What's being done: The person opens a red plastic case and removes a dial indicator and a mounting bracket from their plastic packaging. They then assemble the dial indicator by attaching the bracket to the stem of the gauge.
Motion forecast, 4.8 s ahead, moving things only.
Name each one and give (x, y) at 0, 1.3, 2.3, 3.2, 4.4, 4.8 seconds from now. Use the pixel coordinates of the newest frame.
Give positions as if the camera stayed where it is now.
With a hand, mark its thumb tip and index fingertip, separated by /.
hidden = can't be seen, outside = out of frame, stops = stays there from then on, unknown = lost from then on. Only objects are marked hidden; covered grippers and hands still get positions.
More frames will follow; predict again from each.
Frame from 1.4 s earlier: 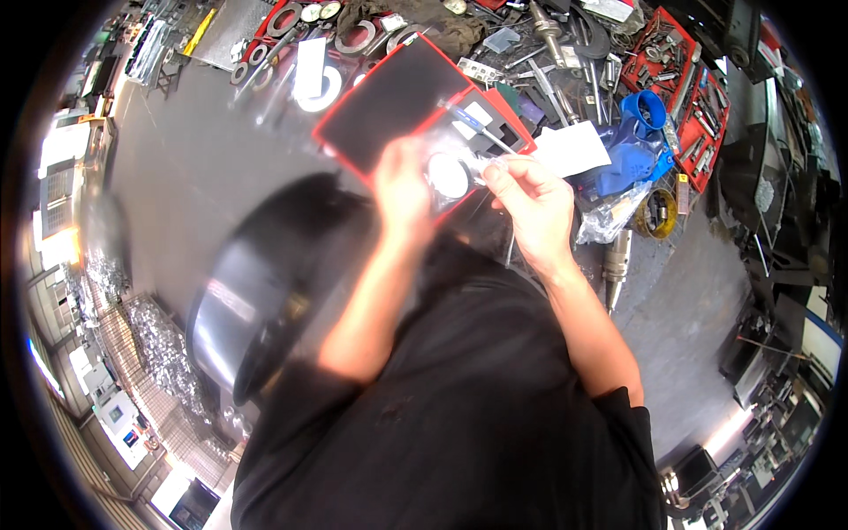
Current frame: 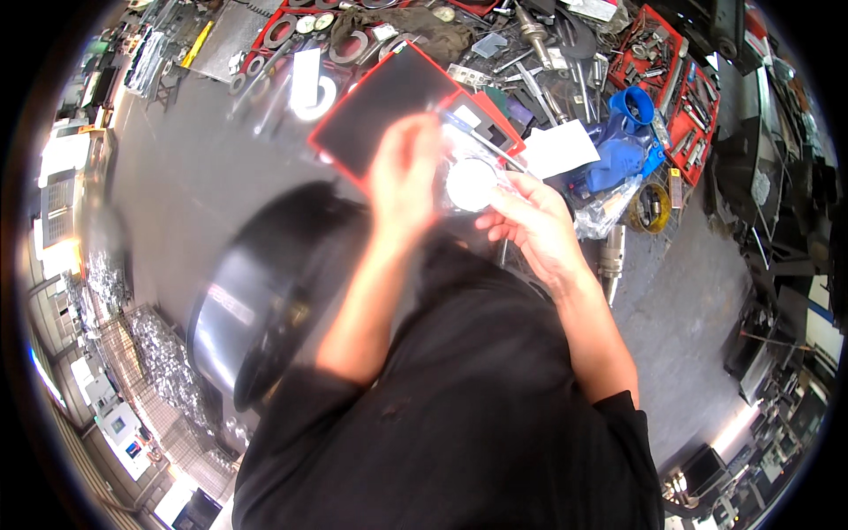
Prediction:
dial indicator with white face: (472, 184) (497, 179) (499, 196) (474, 220) (480, 208) (487, 211)
clear plastic bag: (470, 166) (492, 156) (485, 178) (465, 190) (466, 182) (481, 187)
left hand: (428, 128)/(437, 123) (429, 141)/(449, 134) (430, 136)/(438, 147) (441, 134)/(447, 157) (403, 121)/(439, 143) (438, 161)/(444, 156)
right hand: (495, 191)/(483, 181) (519, 190)/(528, 165) (524, 179)/(511, 173) (479, 205)/(464, 212) (498, 177)/(488, 172) (496, 174)/(488, 174)

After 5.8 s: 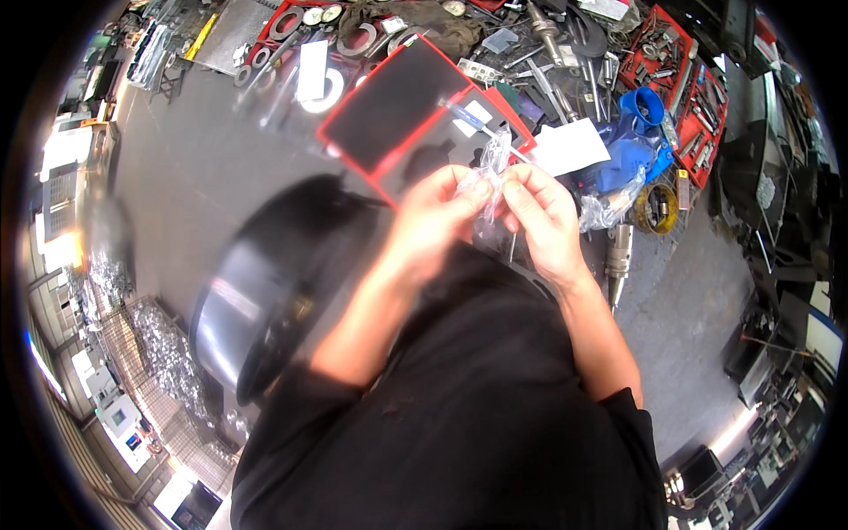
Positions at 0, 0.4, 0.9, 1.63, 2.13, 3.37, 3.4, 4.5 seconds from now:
dial indicator with white face: (490, 219) (499, 217) (495, 218) (496, 194) (500, 214) (500, 229) (502, 230) (493, 223)
clear plastic bag: (492, 179) (494, 197) (488, 198) (492, 186) (490, 202) (491, 222) (491, 222) (491, 195)
left hand: (486, 183)/(486, 189) (482, 197)/(465, 196) (438, 185)/(438, 168) (467, 191)/(474, 154) (448, 176)/(455, 168) (456, 205)/(462, 188) (455, 206)/(460, 190) (494, 206)/(487, 198)
right hand: (511, 184)/(500, 188) (517, 182)/(508, 189) (525, 185)/(514, 194) (490, 207)/(493, 184) (491, 223)/(505, 218) (500, 239)/(508, 219) (500, 240)/(509, 219) (517, 213)/(516, 214)

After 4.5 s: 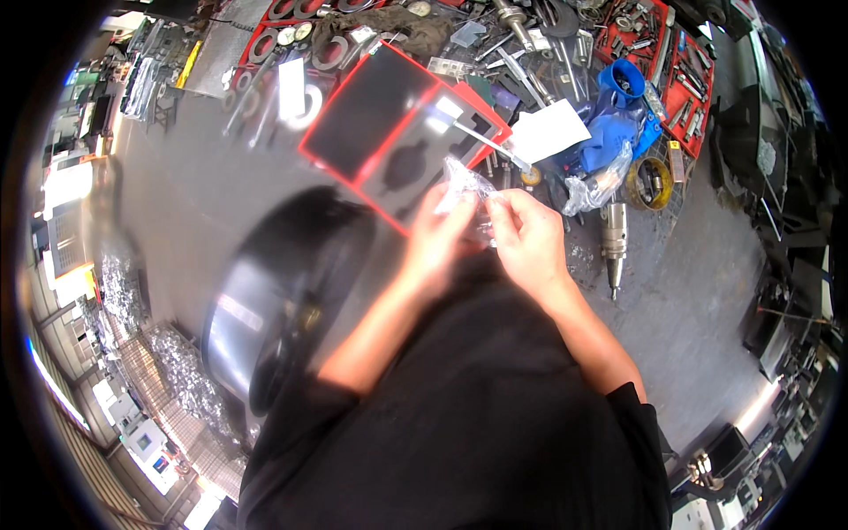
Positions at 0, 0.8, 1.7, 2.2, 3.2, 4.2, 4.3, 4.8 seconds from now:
dial indicator with white face: (472, 216) (424, 206) (463, 218) (476, 206) (560, 255) (621, 286) (630, 294) (674, 300)
clear plastic bag: (466, 188) (446, 198) (473, 189) (448, 170) (357, 103) (472, 45) stops
metal mounting rod with grey grip: (477, 135) (477, 135) (477, 135) (477, 135) (477, 135) (450, 130) (471, 152) (591, 289)
left hand: (471, 198)/(466, 192) (435, 167)/(442, 169) (449, 172)/(475, 181) (447, 175)/(466, 171) (343, 119)/(342, 108) (422, 99)/(418, 110) (436, 103)/(439, 111) (584, 239)/(599, 234)
right hand: (493, 203)/(493, 203) (498, 244)/(496, 234) (497, 220)/(494, 215) (486, 204)/(492, 205) (575, 246)/(560, 238) (644, 274)/(621, 268) (651, 277)/(632, 276) (700, 297)/(700, 272)

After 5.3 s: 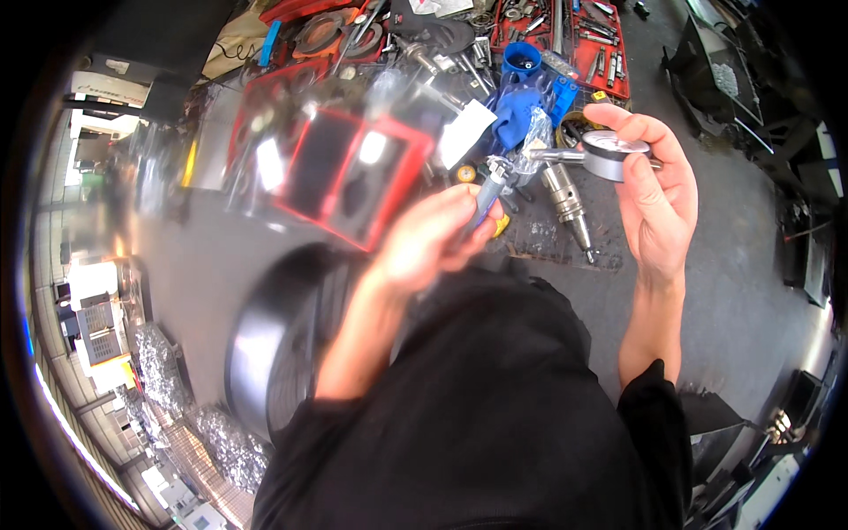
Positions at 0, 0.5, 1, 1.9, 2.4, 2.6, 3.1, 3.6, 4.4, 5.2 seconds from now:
dial indicator with white face: (613, 155) (590, 151) (596, 188) (620, 242) (571, 226) (557, 215) (631, 160) (607, 139) (563, 152) (551, 163)
metal mounting rod with grey grip: (477, 219) (479, 212) (432, 216) (494, 206) (495, 237) (489, 237) (476, 208) (489, 219) (494, 238) (490, 243)
left hand: (470, 193)/(495, 213) (463, 204)/(484, 215) (467, 208)/(469, 209) (521, 200)/(520, 198) (537, 238)/(541, 230) (530, 229)/(532, 223) (474, 157)/(500, 172) (493, 195)/(511, 209) (498, 203)/(525, 227) (497, 206)/(519, 234)
right hand: (635, 153)/(622, 125) (600, 159)/(594, 109) (614, 186)/(604, 157) (642, 237)/(634, 230) (580, 229)/(580, 189) (575, 216)/(552, 207) (644, 170)/(636, 139) (627, 141)/(616, 104) (572, 144)/(562, 120) (561, 158)/(545, 125)

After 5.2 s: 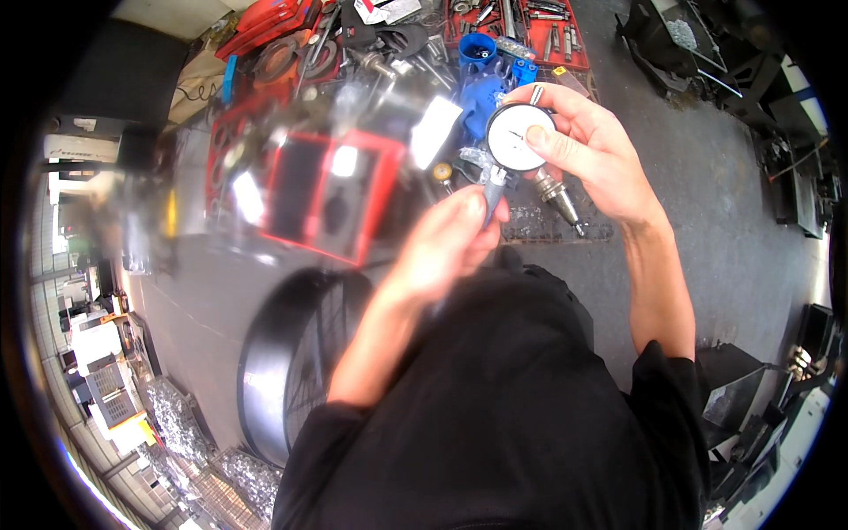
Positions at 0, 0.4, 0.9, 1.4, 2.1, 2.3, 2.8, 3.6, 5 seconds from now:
dial indicator with white face: (521, 136) (521, 135) (512, 127) (510, 125) (506, 124) (503, 127) (502, 123) hidden (497, 132)
metal mounting rod with grey grip: (477, 231) (474, 222) (469, 217) (467, 217) (464, 220) (466, 216) (464, 215) (463, 226) (460, 221)
left hand: (476, 190)/(503, 215) (480, 191)/(496, 208) (473, 187)/(491, 205) (470, 186)/(490, 207) (466, 188)/(490, 210) (470, 192)/(487, 203) (468, 187)/(489, 205) (462, 191)/(488, 217) (465, 192)/(483, 211)
right hand: (529, 129)/(509, 102) (529, 121)/(514, 98) (522, 113)/(504, 92) (520, 109)/(502, 93) (516, 108)/(498, 92) stops

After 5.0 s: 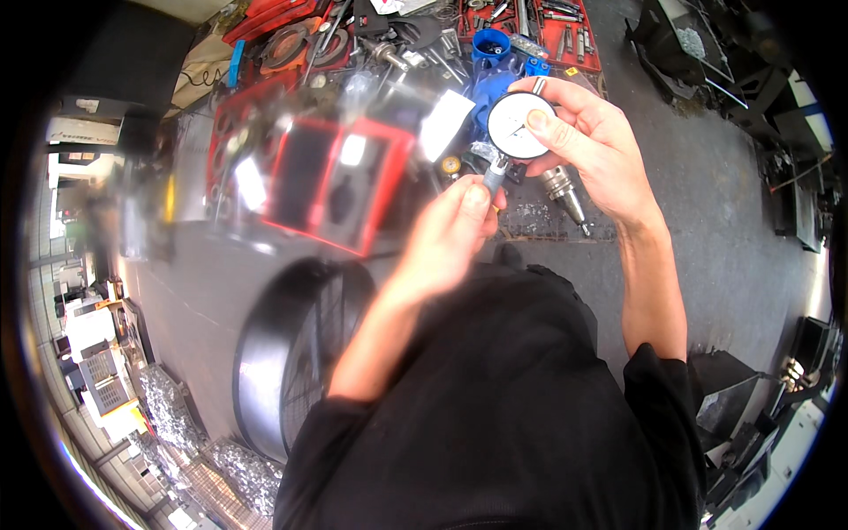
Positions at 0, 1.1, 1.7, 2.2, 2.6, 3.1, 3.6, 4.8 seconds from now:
dial indicator with white face: (522, 126) (441, 50) (445, 50) (461, 64) (467, 76) (474, 80) (489, 81) (393, 64)
metal mounting rod with grey grip: (477, 215) (445, 169) (446, 160) (454, 173) (467, 176) (476, 177) (481, 180) (420, 169)
left hand: (484, 185)/(499, 205) (433, 121)/(469, 132) (437, 113)/(467, 122) (450, 130)/(480, 137) (456, 139)/(483, 159) (468, 146)/(496, 158) (476, 152)/(500, 168) (396, 132)/(429, 133)
right hand: (533, 109)/(512, 90) (514, 159)/(500, 175) (510, 153)/(504, 153) (485, 105)/(485, 103) (481, 116)/(490, 114) (494, 114)/(501, 119) (496, 123)/(502, 125) (447, 270)/(440, 254)

